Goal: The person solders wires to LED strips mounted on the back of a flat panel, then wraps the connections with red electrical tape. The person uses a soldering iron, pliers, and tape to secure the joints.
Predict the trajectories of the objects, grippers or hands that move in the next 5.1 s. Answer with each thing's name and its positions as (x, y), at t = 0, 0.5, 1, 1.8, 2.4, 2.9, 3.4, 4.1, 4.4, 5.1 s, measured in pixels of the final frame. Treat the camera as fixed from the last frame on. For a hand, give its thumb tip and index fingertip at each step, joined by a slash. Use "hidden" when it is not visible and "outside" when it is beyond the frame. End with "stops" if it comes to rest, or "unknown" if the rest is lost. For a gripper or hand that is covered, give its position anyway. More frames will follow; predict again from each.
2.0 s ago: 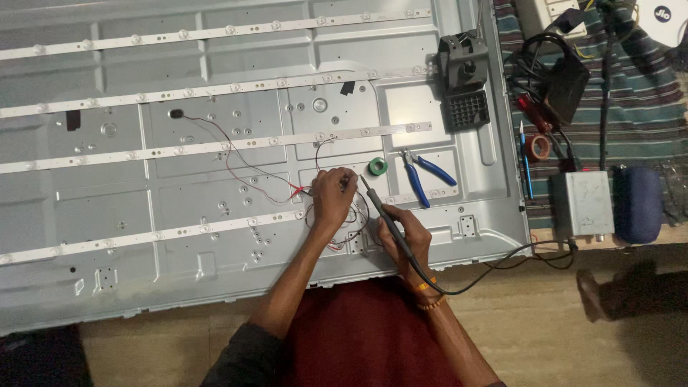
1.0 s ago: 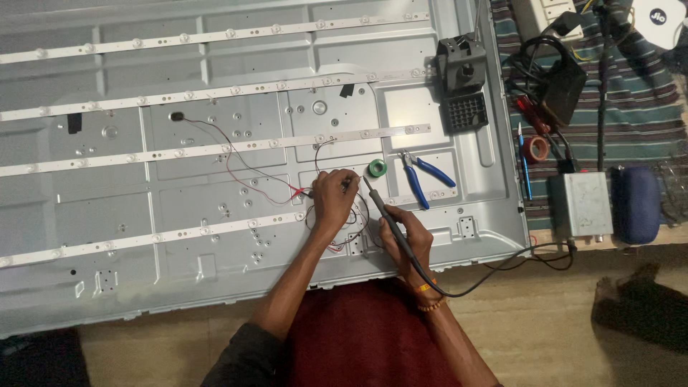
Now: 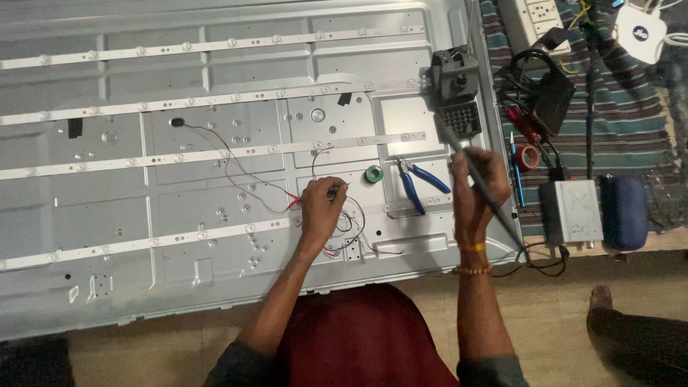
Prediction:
soldering iron: (467, 163) (475, 71) (470, 73) stops
blue-handled cutting pliers: (417, 183) (417, 183) (405, 176) (382, 225) (381, 225) (379, 227) (380, 229) (380, 237) (379, 240) (419, 199)
left hand: (345, 188)/(344, 187) (347, 191)/(345, 191) (346, 195)/(343, 197) (358, 201)/(356, 206) (362, 204)/(361, 206) (363, 206)/(360, 209) (364, 207)/(362, 210) (369, 209)/(369, 210) (366, 214)/(363, 217) (273, 269)/(258, 261)
right hand: (460, 154)/(465, 151) (466, 67)/(476, 66) (396, 182)/(421, 159) (372, 232)/(374, 219) (369, 232)/(371, 221) (366, 233)/(371, 230) (364, 232)/(370, 234) (364, 239)/(371, 233) (364, 245)/(373, 233) (409, 206)/(424, 188)

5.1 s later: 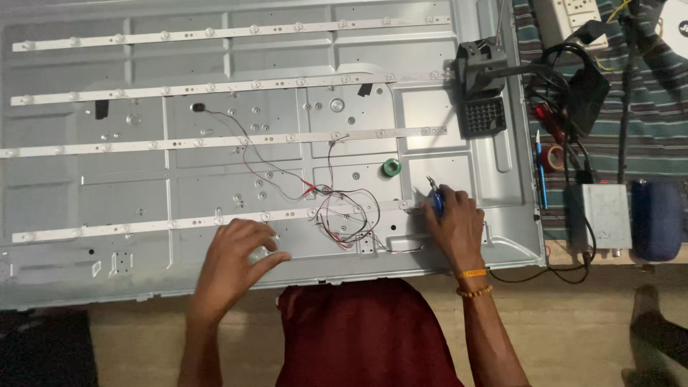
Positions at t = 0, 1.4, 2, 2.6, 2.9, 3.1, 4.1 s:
thin red and black wires: (344, 213) (338, 212) (350, 208) stops
left hand: (286, 258)/(272, 248) (308, 199)/(312, 197) (385, 191)/(388, 188) (376, 198)/(378, 199) (379, 208)/(381, 207) (381, 208)/(383, 208) (357, 201)/(355, 205)
right hand: (427, 205)/(443, 188) (357, 223)/(358, 222) (430, 205)/(429, 210) (387, 209)/(391, 195) (395, 210)/(399, 198) (397, 214)/(398, 202) (541, 159)/(556, 148)

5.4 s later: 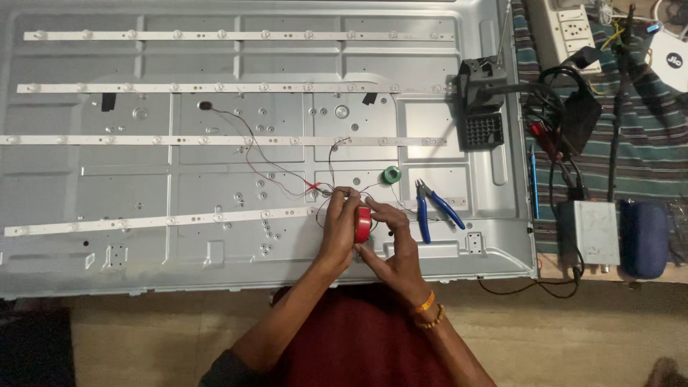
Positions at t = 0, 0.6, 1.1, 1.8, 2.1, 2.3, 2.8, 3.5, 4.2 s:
red electrical tape roll: (362, 224) (379, 217) (381, 217) (370, 221) (376, 212) (375, 215) (370, 221) (370, 215) (382, 208)
left hand: (356, 190)/(360, 194) (374, 210)/(375, 199) (370, 214)/(375, 204) (360, 200)/(358, 201) (368, 207)/(365, 205) (370, 210)/(368, 206) (372, 216)/(375, 208) (369, 210)/(366, 206) (374, 210)/(374, 197)
right hand: (356, 246)/(375, 214) (375, 232)/(375, 220) (378, 239)/(378, 223) (367, 243)/(368, 230) (386, 220)/(402, 189) (376, 221)/(377, 202) (382, 217)/(381, 213) (385, 213)/(401, 195) (373, 224)/(374, 211)

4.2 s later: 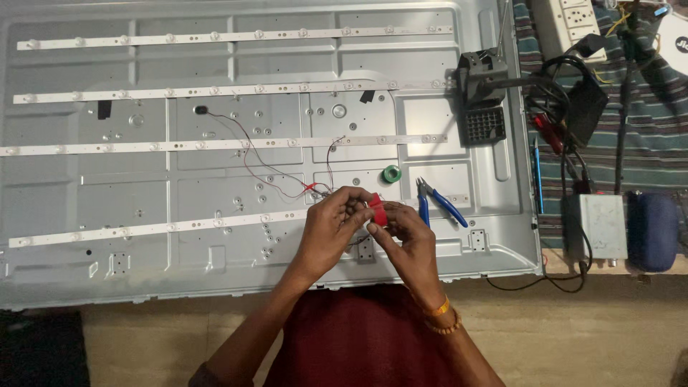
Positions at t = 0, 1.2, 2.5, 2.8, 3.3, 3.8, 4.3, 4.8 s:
red electrical tape roll: (377, 211) (375, 218) (379, 209) (378, 212) (379, 222) (371, 176) (373, 198) (372, 211)
thin red and black wires: (345, 206) (342, 208) (339, 209) (339, 208) (345, 217) (354, 218) (347, 219) (346, 214)
left hand: (371, 212)/(371, 199) (374, 217)/(372, 210) (379, 214)/(377, 205) (378, 213)/(376, 205) (366, 199)/(366, 194) (355, 193)/(361, 199) (365, 203)/(362, 208) (363, 201)/(358, 199)
right hand: (370, 226)/(372, 213) (381, 218)/(381, 207) (384, 214)/(387, 211) (381, 214)/(385, 206) (373, 250)/(371, 231) (377, 227)/(379, 226) (372, 216)/(373, 202) (378, 226)/(372, 218)

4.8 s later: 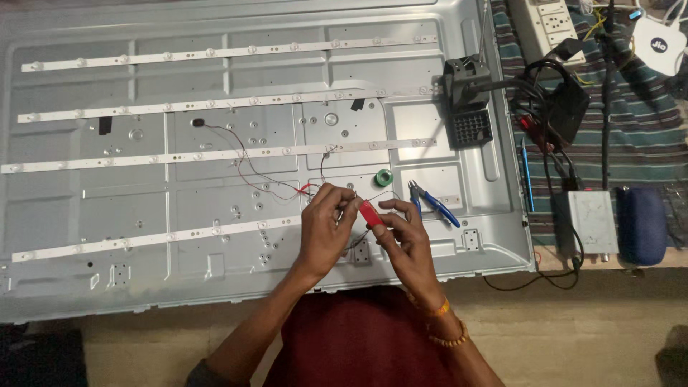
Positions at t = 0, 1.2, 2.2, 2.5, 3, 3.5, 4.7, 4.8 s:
red electrical tape roll: (370, 214) (367, 202) (371, 231) (369, 202) (366, 199) (371, 215) (386, 190) (385, 201)
left hand: (361, 204)/(356, 202) (355, 197)/(359, 209) (354, 210)/(350, 210) (356, 211)/(351, 218) (350, 199)/(356, 210) (364, 213)/(358, 204) (371, 217)/(368, 212) (367, 212)/(360, 215)
right hand: (376, 228)/(370, 221) (363, 220)/(367, 207) (387, 235)/(372, 232) (395, 187)/(384, 190) (356, 217)/(367, 186) (367, 222)/(366, 199) (406, 181)/(398, 193) (411, 182)/(406, 191)

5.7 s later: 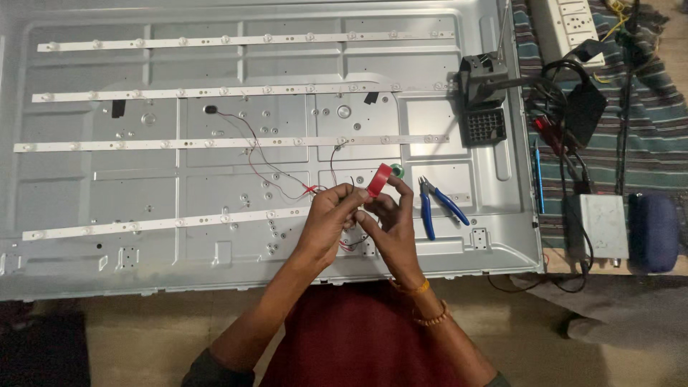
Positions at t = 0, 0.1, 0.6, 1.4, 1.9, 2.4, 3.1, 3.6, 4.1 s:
red electrical tape roll: (378, 180) (377, 180) (376, 186) (384, 198) (398, 198) (391, 202) (384, 198) (379, 211) (397, 192)
thin red and black wires: (346, 218) (345, 221) (350, 221) (356, 213) (362, 219) (359, 217) (352, 219) (349, 211) (353, 205)
left hand: (362, 194)/(365, 204) (360, 193)/(361, 203) (367, 200)/(369, 207) (371, 203)/(367, 197) (375, 198)/(375, 193) (367, 196)/(369, 191) (368, 201)/(366, 200) (369, 196)/(366, 198) (371, 206)/(373, 199)
right hand: (359, 217)/(386, 183) (363, 211)/(382, 179) (377, 206)/(378, 192) (389, 211)/(396, 202) (391, 217)/(416, 191) (379, 218)/(395, 178) (386, 217)/(416, 199) (372, 226)/(381, 212) (418, 202)/(399, 187)

